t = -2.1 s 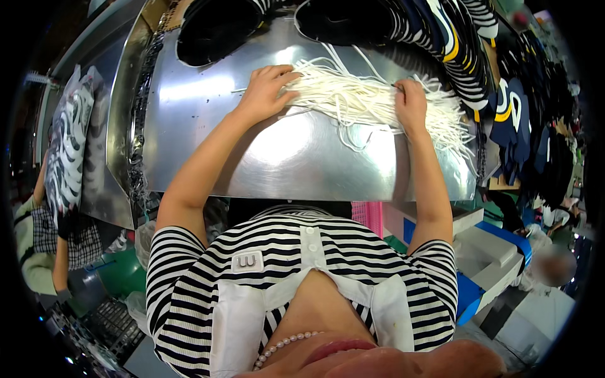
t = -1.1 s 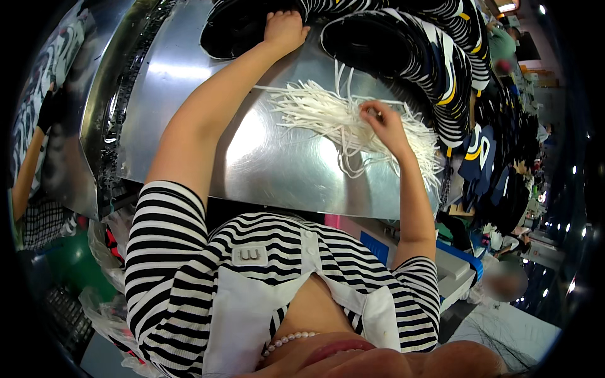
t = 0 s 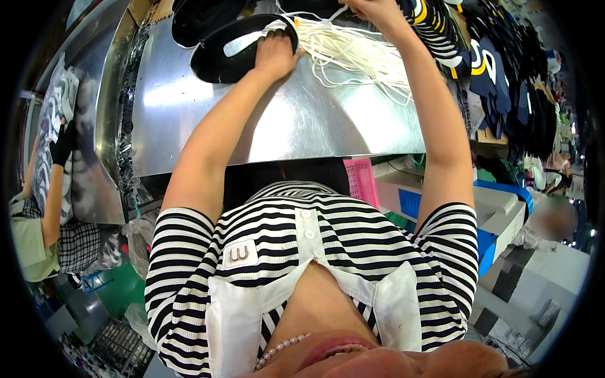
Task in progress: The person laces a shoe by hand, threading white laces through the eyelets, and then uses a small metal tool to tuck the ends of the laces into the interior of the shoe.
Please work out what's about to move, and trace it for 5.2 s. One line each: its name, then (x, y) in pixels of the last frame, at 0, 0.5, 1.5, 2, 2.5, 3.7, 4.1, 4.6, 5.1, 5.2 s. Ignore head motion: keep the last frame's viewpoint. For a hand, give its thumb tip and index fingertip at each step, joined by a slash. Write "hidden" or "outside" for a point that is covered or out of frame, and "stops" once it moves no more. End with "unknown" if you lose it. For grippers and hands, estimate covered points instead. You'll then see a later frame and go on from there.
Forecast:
navy, white and yellow shoe upper: (242, 49) (243, 54) (208, 107) (214, 126) (220, 97) (213, 107) (209, 112) (214, 126) (221, 107) (223, 101)
white shoelace: (335, 16) (502, 55) (321, 140) (250, 130) (257, 123) (245, 129) (246, 125) (244, 138) (251, 129) (252, 124)
small metal lacing tool: hidden hidden (374, 103) (259, 91) (281, 90) hidden hidden hidden (293, 79) (293, 71)
left hand: (303, 51)/(283, 43) (248, 56)/(261, 33) (297, 181)/(302, 173) (219, 101)/(220, 114) (230, 87)/(249, 89) (234, 107)/(240, 102) (235, 111)/(234, 102) (234, 129)/(239, 124) (237, 112)/(236, 109) (244, 122)/(242, 110)

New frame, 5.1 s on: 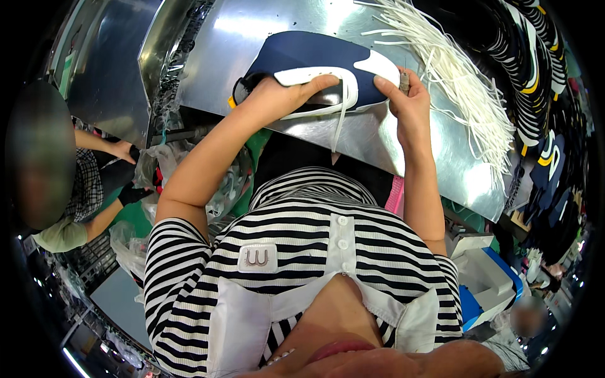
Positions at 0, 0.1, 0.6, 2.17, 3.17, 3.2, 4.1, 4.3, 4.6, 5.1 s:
navy, white and yellow shoe upper: (317, 72) (320, 66) (322, 31) (336, 85) (342, 92) (343, 93) (346, 91) (345, 92) (344, 92) (342, 79)
white shoelace: (340, 112) (343, 107) (349, 80) (360, 94) (364, 94) (365, 95) (367, 93) (368, 94) (368, 84) (368, 138)
left hand: (336, 88)/(329, 81) (339, 103)/(335, 85) (323, 56)/(322, 40) (356, 90)/(342, 88) (363, 98)/(356, 92) (363, 96)/(356, 92) (358, 93)/(349, 90) (359, 98)/(354, 92) (358, 107)/(361, 100) (344, 110)/(351, 102)
right hand: (378, 79)/(386, 67) (384, 70)/(388, 61) (337, 142)/(337, 141) (367, 112)/(369, 111) (365, 107)/(375, 91) (365, 107)/(375, 88) (375, 111)/(385, 98) (374, 110)/(386, 97) (364, 103)/(374, 85) (399, 96)/(411, 83)

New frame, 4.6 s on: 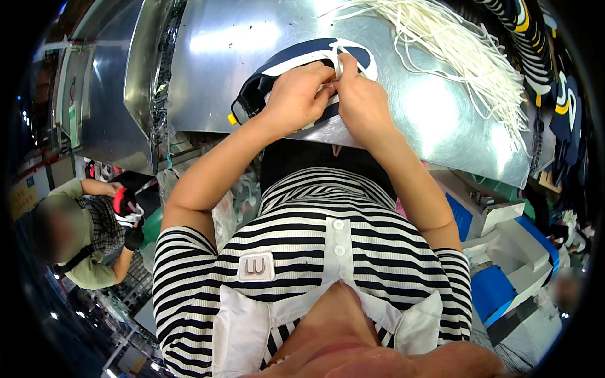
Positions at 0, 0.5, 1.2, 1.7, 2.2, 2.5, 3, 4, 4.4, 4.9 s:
navy, white and yellow shoe upper: (306, 80) (288, 70) (284, 75) (289, 78) (316, 68) (314, 60) (295, 73) (300, 78) (301, 78) (306, 81)
white shoelace: (337, 64) (345, 122) (320, 116) (313, 115) (249, 65) (325, 75) (326, 76) (334, 101) (337, 103) (340, 98)
small metal lacing tool: hidden hidden (380, 63) (379, 75) (402, 73) (409, 66) (353, 61) hidden hidden (335, 45)
left hand: (331, 92)/(333, 83) (311, 99)/(317, 88) (297, 74)/(298, 71) (262, 63)/(261, 61) (168, 70)/(170, 66) (301, 52)/(299, 46) (308, 57)/(306, 73) (323, 80)/(321, 83) (324, 80)/(328, 94) (329, 81)/(324, 76)
right hand: (339, 85)/(345, 63) (369, 67)/(382, 50) (347, 67)/(365, 53) (345, 82)/(362, 62) (376, 75)/(391, 64) (375, 62)/(381, 51) (329, 62)/(334, 48) (348, 85)/(346, 74) (343, 78)/(343, 75) (334, 50)/(333, 39)

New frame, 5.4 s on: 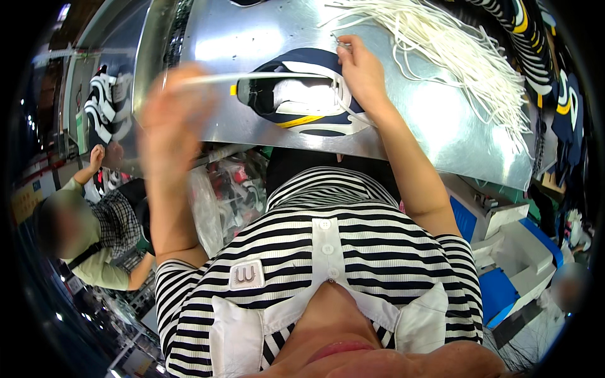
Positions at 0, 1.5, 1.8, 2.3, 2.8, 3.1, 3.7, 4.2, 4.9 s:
navy, white and yellow shoe upper: (302, 93) (306, 89) (301, 90) (304, 100) (300, 103) (298, 103) (296, 92) (296, 82) (286, 63)
white shoelace: (284, 77) (336, 94) (333, 105) (331, 109) (335, 111) (329, 111) (316, 103) (329, 88) (324, 77)
small metal lacing tool: (341, 43) (330, 108) (376, 98) (353, 86) (333, 76) (339, 74) (350, 72) (358, 70) (354, 79)
left hand: (223, 105)/(218, 90) (322, 117)/(316, 111) (314, 119)/(307, 115) (320, 130)/(313, 125) (318, 96)/(302, 76) (316, 99)/(303, 83) (308, 102)/(308, 80) (298, 82)/(297, 62) (306, 89)/(298, 74)
right hand: (338, 49)/(340, 41) (333, 111)/(340, 104) (352, 104)/(350, 89) (336, 66)/(331, 53) (318, 84)/(320, 82) (337, 98)/(340, 92) (317, 91)/(319, 81) (351, 72)/(359, 70) (338, 154)/(339, 147)

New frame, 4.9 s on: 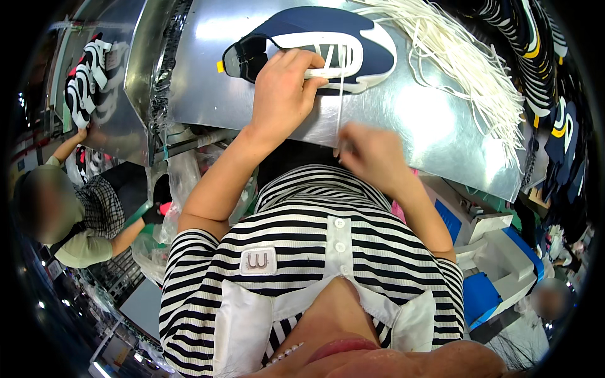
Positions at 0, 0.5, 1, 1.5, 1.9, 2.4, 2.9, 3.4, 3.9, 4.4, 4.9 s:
navy, white and yellow shoe upper: (310, 51) (315, 38) (310, 74) (315, 76) (318, 75) (310, 70) (313, 81) (320, 83) (311, 94) (325, 96) (318, 94)
white shoelace: (340, 71) (351, 56) (343, 78) (345, 80) (348, 78) (332, 75) (345, 90) (343, 104) (344, 115) (357, 113) (342, 97)
small metal lacing tool: (373, 79) (370, 86) (369, 76) (373, 82) (364, 113) (338, 97) (340, 109) (349, 104) (358, 100) (358, 86) (358, 72)
left hand: (323, 80)/(317, 64) (328, 79)/(330, 60) (323, 95)/(324, 79) (332, 96)/(322, 79) (332, 96)/(323, 80) (330, 98)/(324, 87) (332, 120)/(338, 107) (325, 124)/(329, 117) (318, 129)/(327, 120) (328, 130)/(336, 117) (327, 80)/(317, 61)
right hand: (345, 150)/(348, 143) (343, 97)/(339, 95) (351, 75)/(353, 69) (355, 89)/(364, 76) (356, 112)/(363, 101) (346, 96)/(356, 88) (346, 105)/(356, 99) (383, 119)/(382, 102) (349, 113)/(347, 103) (444, 53)/(441, 40) (342, 79)/(342, 74)

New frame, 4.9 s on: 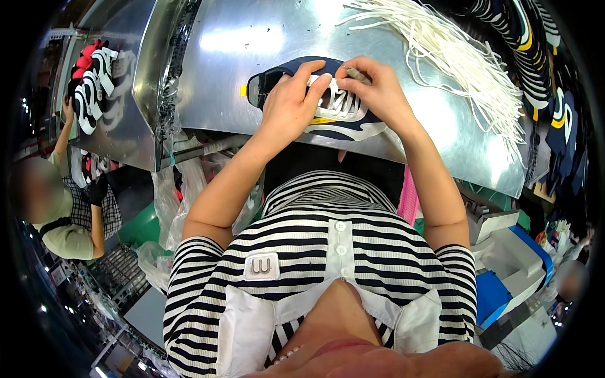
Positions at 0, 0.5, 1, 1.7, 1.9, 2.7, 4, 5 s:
navy, white and yellow shoe upper: (320, 97) (313, 97) (312, 98) (315, 95) (316, 94) (330, 86) (330, 90) (330, 105)
small metal lacing tool: (356, 75) (353, 81) (355, 81) (357, 80) (364, 75) hidden (356, 124) (380, 74)
left hand: (327, 83)/(317, 66) (329, 99)/(318, 74) (324, 99)/(320, 75) (326, 89)/(319, 64) (329, 110)/(332, 77) (330, 73)/(330, 57) (333, 111)/(324, 98) (326, 140)/(317, 126)
right hand: (342, 82)/(341, 77) (348, 89)/(349, 79) (347, 97)/(352, 80) (347, 83)/(348, 72) (350, 76)/(352, 67) (333, 132)/(330, 122) (351, 126)/(358, 125) (372, 78)/(376, 71)

